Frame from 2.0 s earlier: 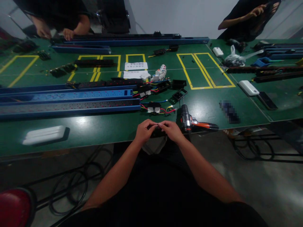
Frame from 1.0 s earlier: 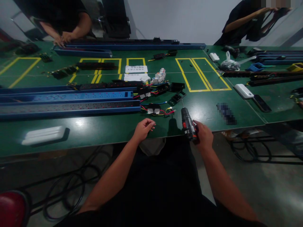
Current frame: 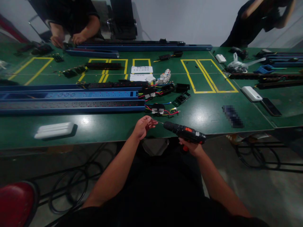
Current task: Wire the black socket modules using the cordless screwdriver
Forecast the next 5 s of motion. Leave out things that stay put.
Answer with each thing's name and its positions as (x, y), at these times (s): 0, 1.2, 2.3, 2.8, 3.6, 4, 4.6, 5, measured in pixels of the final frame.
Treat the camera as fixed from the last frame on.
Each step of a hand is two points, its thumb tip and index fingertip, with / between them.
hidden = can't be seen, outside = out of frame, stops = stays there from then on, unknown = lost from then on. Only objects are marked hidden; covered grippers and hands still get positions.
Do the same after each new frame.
black and orange cordless screwdriver: (187, 133) (185, 135) hidden hidden (175, 134) (172, 134) stops
left hand: (152, 118)/(150, 119) (157, 124)/(156, 119) (159, 111)/(160, 104) stops

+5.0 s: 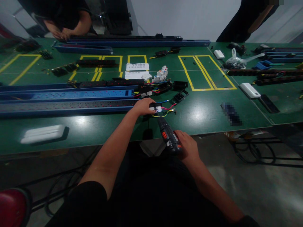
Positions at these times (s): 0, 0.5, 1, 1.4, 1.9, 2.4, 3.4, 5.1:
black and orange cordless screwdriver: (169, 137) (168, 137) (175, 146) (196, 150) (194, 148) (189, 141) (182, 139) (180, 135)
left hand: (155, 112)/(156, 104) (155, 111)/(156, 103) (158, 110)/(158, 97) (175, 113)/(177, 114) (174, 111)/(175, 112) (153, 111)/(152, 114) (155, 111)/(155, 112) (156, 108)/(158, 99)
right hand: (176, 139)/(173, 137) (177, 137)/(172, 134) (177, 148)/(175, 142) (186, 152)/(182, 154) (185, 150)/(182, 153) (179, 144)/(177, 147) (173, 144)/(172, 145) (173, 139)/(174, 137)

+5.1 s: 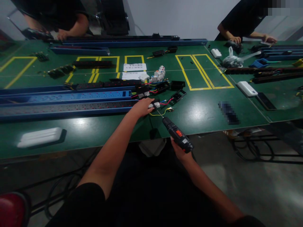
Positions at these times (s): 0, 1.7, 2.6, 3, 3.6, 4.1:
black and orange cordless screwdriver: (178, 135) (171, 133) (167, 134) stops
right hand: (171, 139)/(172, 137) (167, 140)/(169, 134) stops

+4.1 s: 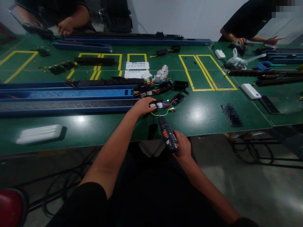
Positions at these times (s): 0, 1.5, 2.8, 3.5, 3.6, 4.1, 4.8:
black and orange cordless screwdriver: (168, 135) (168, 135) (172, 137) (194, 135) (198, 135) (192, 131) (187, 122)
left hand: (155, 107)/(157, 101) (156, 108)/(157, 101) (155, 108)/(157, 102) (157, 112)/(157, 103) (157, 112)/(157, 102) (160, 109)/(159, 100) (164, 100)/(158, 104)

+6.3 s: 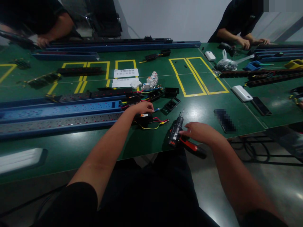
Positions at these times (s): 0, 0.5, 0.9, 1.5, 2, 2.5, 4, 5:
black and orange cordless screwdriver: (176, 131) (175, 132) (175, 132) (175, 132) (175, 132) (175, 132) (175, 132) (190, 140)
black plastic module housing: (170, 106) (168, 107) (165, 109) (164, 111) stops
left hand: (153, 112)/(153, 111) (153, 112)/(153, 112) (153, 112)/(153, 112) (153, 113)/(153, 112) (153, 114)/(153, 113) (149, 106)/(150, 107) (170, 153)/(174, 149) (147, 130)/(148, 130)

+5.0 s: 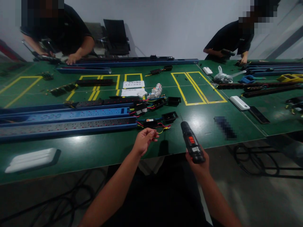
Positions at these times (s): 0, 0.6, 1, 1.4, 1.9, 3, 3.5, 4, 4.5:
black and orange cordless screwdriver: (192, 143) (192, 144) (191, 144) (192, 145) (191, 144) (199, 110) (184, 101) (180, 101) (175, 99)
black socket module with white labels and wires: (151, 123) (151, 123) (151, 123) (151, 123) (151, 123) (158, 119) hidden hidden hidden
left hand: (154, 131)/(154, 132) (149, 128)/(149, 129) (147, 128)/(148, 130) (148, 129)/(147, 131) (149, 129)/(147, 132) (164, 120)/(162, 112) (165, 120)/(163, 115) stops
right hand: (186, 152)/(186, 146) (186, 156)/(184, 157) (186, 156)/(182, 152) (186, 156)/(184, 153) (186, 156)/(183, 152) (197, 120)/(200, 121) (184, 109)/(184, 107) (182, 109)/(185, 107) (178, 106)/(181, 105)

